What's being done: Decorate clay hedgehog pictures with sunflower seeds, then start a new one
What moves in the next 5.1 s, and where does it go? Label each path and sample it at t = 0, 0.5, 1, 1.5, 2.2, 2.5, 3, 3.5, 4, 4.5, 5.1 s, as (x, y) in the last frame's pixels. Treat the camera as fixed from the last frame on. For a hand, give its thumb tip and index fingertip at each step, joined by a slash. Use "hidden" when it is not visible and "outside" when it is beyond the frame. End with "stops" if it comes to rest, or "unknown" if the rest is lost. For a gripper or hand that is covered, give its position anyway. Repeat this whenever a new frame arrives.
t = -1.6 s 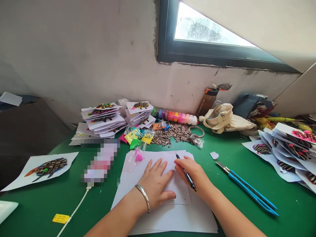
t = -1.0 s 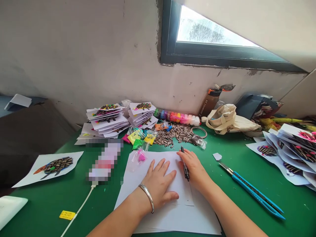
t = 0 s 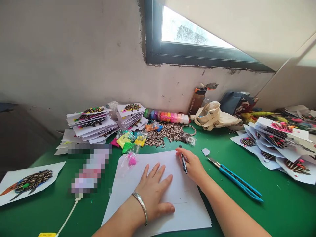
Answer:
black pen: (183, 161) (180, 155) (182, 157) (176, 154) (184, 159) (185, 161) (173, 171) (174, 169) (172, 173) stops
stack of large white paper sheets: (158, 192) (157, 190) (158, 191) (156, 191) (155, 204) stops
small white paper card: (171, 188) (173, 184) (173, 186) (174, 181) (163, 179) stops
left hand: (175, 211)/(173, 177) (174, 205)/(173, 176) (174, 207)/(175, 178) (175, 197)/(174, 173) (158, 191)/(158, 166) (154, 186)/(154, 163) (159, 187)/(156, 164) (155, 188)/(155, 163) unknown
right hand: (182, 156)/(177, 150) (179, 153)/(173, 150) (180, 154)/(174, 151) (176, 150)/(171, 145) (174, 161)/(173, 166) (175, 163)/(174, 166) (164, 171)/(163, 172) (164, 170)/(163, 172) (162, 175)/(160, 177) (161, 176)/(158, 177) (162, 173)/(160, 174)

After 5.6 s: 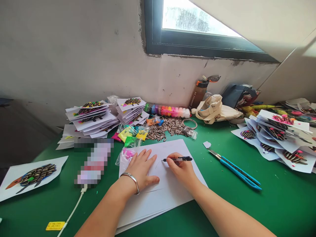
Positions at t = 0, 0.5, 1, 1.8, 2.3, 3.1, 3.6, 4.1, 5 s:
black pen: (178, 159) (188, 155) (193, 157) (180, 174) (180, 174) (196, 158) (196, 157) (178, 173) (174, 178)
right hand: (169, 159)/(167, 161) (179, 155)/(178, 161) (185, 158)/(185, 164) (169, 174)/(166, 172) (170, 174)/(166, 175) (190, 160)/(189, 165) (190, 158)/(190, 162) (168, 172)/(165, 170) (164, 178)/(159, 177)

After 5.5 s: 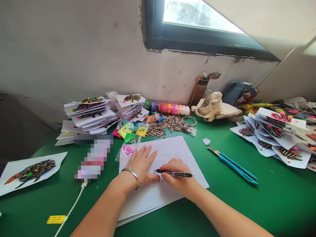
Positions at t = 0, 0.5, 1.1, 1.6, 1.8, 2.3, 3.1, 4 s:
black pen: (174, 173) (173, 174) (177, 170) (186, 172) (187, 172) (188, 171) (197, 167) (196, 165)
right hand: (164, 174)/(159, 172) (164, 175)/(160, 175) (168, 170)/(164, 170) (176, 173)/(173, 172) (177, 172)/(173, 172) (178, 172)/(175, 173) (186, 167)/(184, 169) (186, 166)/(184, 169)

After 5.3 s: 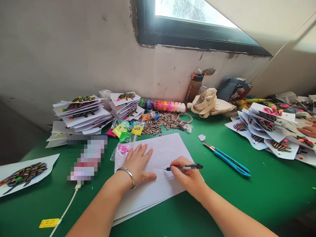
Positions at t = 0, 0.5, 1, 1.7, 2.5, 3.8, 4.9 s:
black pen: (185, 167) (183, 167) (184, 167) (196, 156) (193, 166) (190, 164) (189, 150)
right hand: (174, 168)/(171, 171) (174, 167)/(171, 170) (174, 168)/(172, 172) (183, 154)/(180, 148) (181, 167)/(178, 166) (181, 167)/(178, 170) (193, 146)/(182, 142)

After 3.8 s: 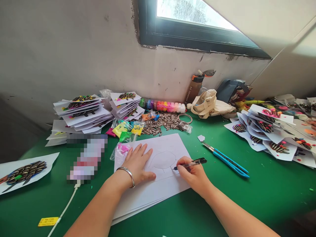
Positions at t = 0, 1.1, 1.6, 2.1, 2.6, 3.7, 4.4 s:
black pen: (190, 165) (187, 152) (192, 148) stops
small plastic bag of brown clay: (185, 127) (185, 127) (185, 127) (181, 126) (153, 149) (155, 149) (158, 152)
left hand: (155, 177)/(152, 150) (155, 178)/(152, 150) (154, 178)/(152, 151) (156, 179)/(152, 152) (154, 154)/(150, 143) (153, 146)/(151, 144) (154, 147)/(155, 148)
right hand: (180, 167)/(178, 170) (192, 146)/(181, 143) (188, 132)/(185, 128) (184, 125)/(182, 124) (162, 147)/(156, 145) (164, 146)/(161, 141) (156, 159)/(150, 154)

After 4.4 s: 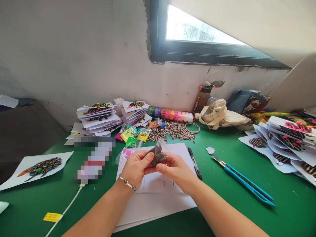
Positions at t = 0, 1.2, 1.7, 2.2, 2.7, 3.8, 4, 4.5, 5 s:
small plastic bag of brown clay: (157, 155) (163, 157) (164, 160) (165, 163) (163, 166) (163, 164) (162, 163) (160, 167) (159, 167)
left hand: (157, 153)/(158, 154) (164, 159)/(163, 157) (165, 161)/(165, 168) (164, 164)/(164, 168) (165, 162)/(163, 167) (163, 163)/(158, 161) (163, 161)/(158, 159) (163, 160)/(157, 162) (164, 161)/(157, 162)
right hand: (158, 165)/(153, 159) (167, 161)/(164, 162) (165, 162)/(168, 169) (166, 167)/(163, 160) (166, 169)/(163, 155) (165, 167)/(162, 160) (165, 167)/(162, 161) (161, 166)/(163, 162) (162, 164)/(161, 162)

